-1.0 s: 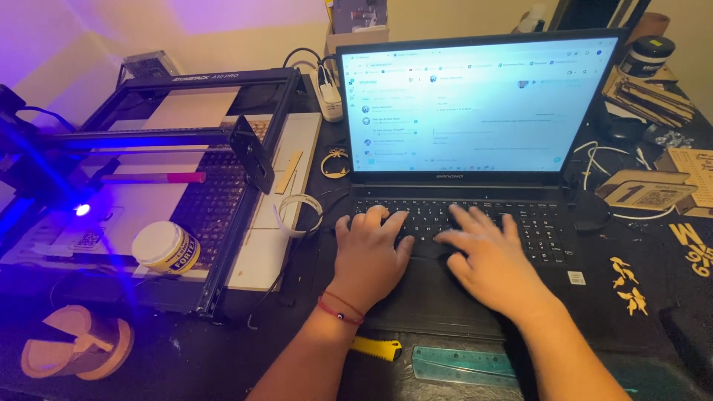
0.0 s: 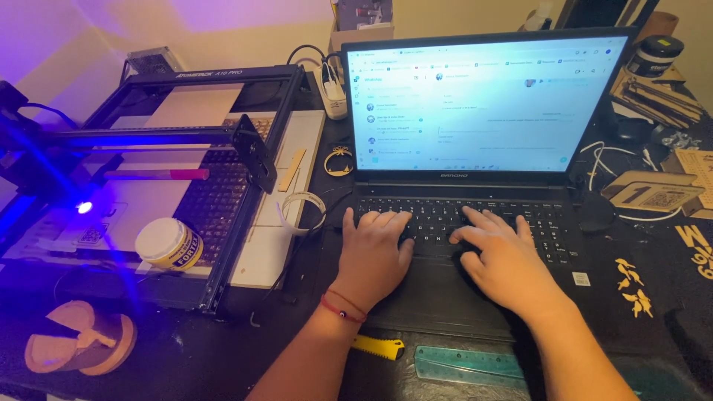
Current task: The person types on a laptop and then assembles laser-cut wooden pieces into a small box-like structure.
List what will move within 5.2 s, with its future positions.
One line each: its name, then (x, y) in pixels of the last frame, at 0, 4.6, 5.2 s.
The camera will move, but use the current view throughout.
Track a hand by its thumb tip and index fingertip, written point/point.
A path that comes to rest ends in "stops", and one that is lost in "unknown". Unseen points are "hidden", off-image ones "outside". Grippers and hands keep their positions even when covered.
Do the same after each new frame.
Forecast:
yellow utility knife: (377, 348) (380, 389) (317, 400)
left hand: (411, 241)/(408, 216) outside/(366, 392) outside
right hand: (471, 254)/(455, 240) (688, 365)/(711, 333) (669, 341)/(691, 315)

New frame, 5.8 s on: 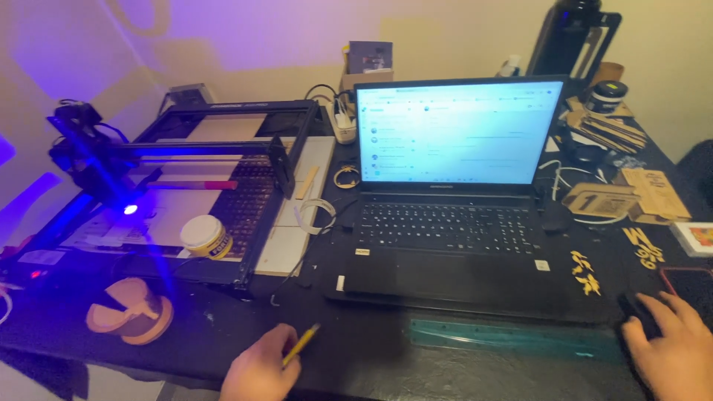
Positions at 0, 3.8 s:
wooden panel with rows of holes: (609, 129) (601, 114)
right hand: (636, 319)/(643, 296) (605, 141)/(607, 117)

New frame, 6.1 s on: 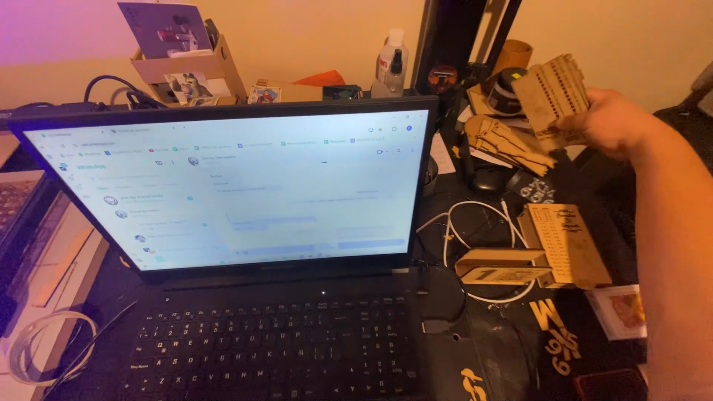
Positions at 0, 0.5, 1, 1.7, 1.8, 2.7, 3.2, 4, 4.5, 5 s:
wooden panel with rows of holes: (550, 100) (590, 171) outside hidden hidden hidden hidden outside outside outside
right hand: (557, 125)/(551, 113) (615, 221)/(597, 176) outside outside outside outside outside outside outside outside

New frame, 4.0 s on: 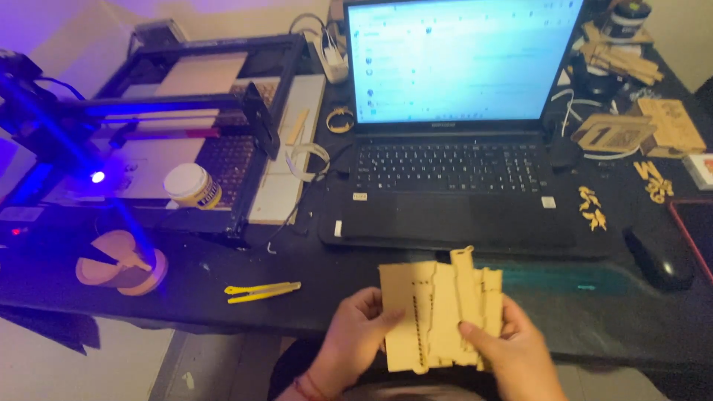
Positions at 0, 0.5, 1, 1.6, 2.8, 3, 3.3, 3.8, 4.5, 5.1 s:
wooden panel with rows of holes: (408, 315) (389, 303) (362, 297) (353, 296) stops
large wooden panel with two slots: (448, 317) (482, 324) (471, 314) (480, 310) (481, 314) (479, 312) (477, 314) (479, 311) (474, 337) (481, 350)
long wooden side strip with loop: (490, 306) hidden hidden (508, 315) (524, 293) (523, 309) (517, 310) (529, 312) (532, 342) (543, 351)
long wooden side strip with loop: (467, 299) (523, 312) (507, 305) (535, 300) (535, 286) stops
small notched wooden strip: hidden (498, 321) (488, 312) (489, 299) hidden hidden hidden (423, 303) stops
left hand: (404, 312)/(398, 310) (374, 297)/(369, 261) (350, 294)/(342, 268) (491, 372)/(501, 324) (474, 373)/(469, 280) (469, 370)/(467, 279) (467, 370)/(467, 282) (474, 352)/(459, 270) (466, 347)/(469, 343) (469, 360)/(481, 346)
right hand: (463, 327)/(471, 297) (510, 327)/(493, 307) (527, 322)/(534, 290) (534, 321)/(529, 283) (522, 308)/(530, 317) (525, 316)/(526, 323) (513, 320)/(521, 323) (519, 318)/(514, 311) (530, 349)/(520, 352) (538, 356)/(525, 338)

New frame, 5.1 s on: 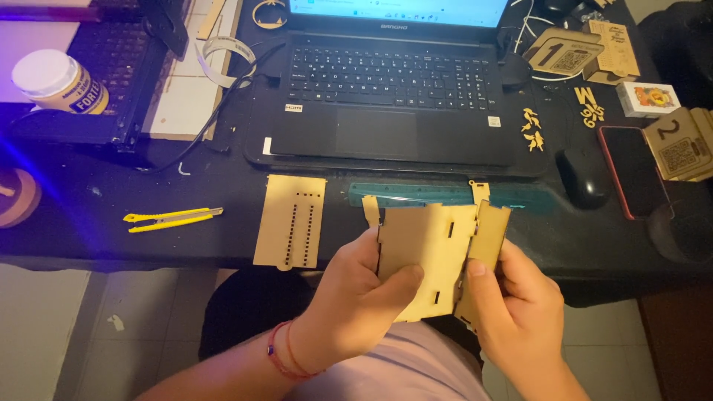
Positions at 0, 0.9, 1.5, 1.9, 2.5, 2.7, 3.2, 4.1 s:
large wooden panel with two slots: (426, 261) (430, 276) (439, 276) (449, 280) (436, 261) (434, 261) (429, 262) (435, 267)
long wooden side strip with loop: (483, 260) (484, 277) (496, 278) (501, 283) (491, 275) (490, 273) (494, 278) (496, 272)
left hand: (412, 271)/(425, 257) (418, 288)/(426, 270) (424, 299)/(442, 252) (435, 304)/(441, 287) (426, 265)/(438, 246) (426, 264)/(435, 241) (421, 261)/(437, 226) (420, 276)/(419, 275)
right hand: (479, 265)/(468, 250) (488, 277)/(473, 261) (501, 282)/(487, 287) (499, 281)/(486, 272) (495, 256)/(471, 236) (495, 255)/(466, 233) (501, 259)/(468, 239) (497, 262)/(476, 252)

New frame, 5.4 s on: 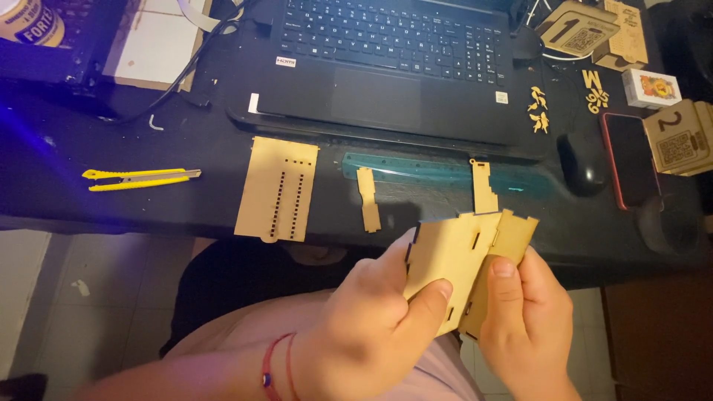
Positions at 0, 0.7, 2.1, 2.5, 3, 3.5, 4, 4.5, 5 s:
large wooden panel with two slots: (448, 267) (455, 276) (456, 275) (457, 284) (432, 240) (390, 215) (404, 241) (389, 336) hidden
long wooden side strip with loop: (499, 271) (505, 272) (505, 266) (499, 272) (485, 239) (444, 200) (421, 237) (392, 321) (391, 350)
left hand: (441, 284)/(457, 232) (447, 301)/(453, 244) (450, 297)/(463, 238) (455, 305)/(462, 245) (447, 239)/(430, 201) (378, 201)/(379, 175) (346, 202)/(303, 154) (410, 349)/(367, 309) (379, 350)/(352, 339)
right hand: (506, 262)/(482, 263) (508, 269)/(486, 290) (538, 246)/(516, 225) (533, 256)/(506, 229) (515, 220)/(485, 172) (502, 297)/(477, 209) (440, 266)/(434, 229) (384, 339)/(383, 310) (430, 377)/(395, 334)

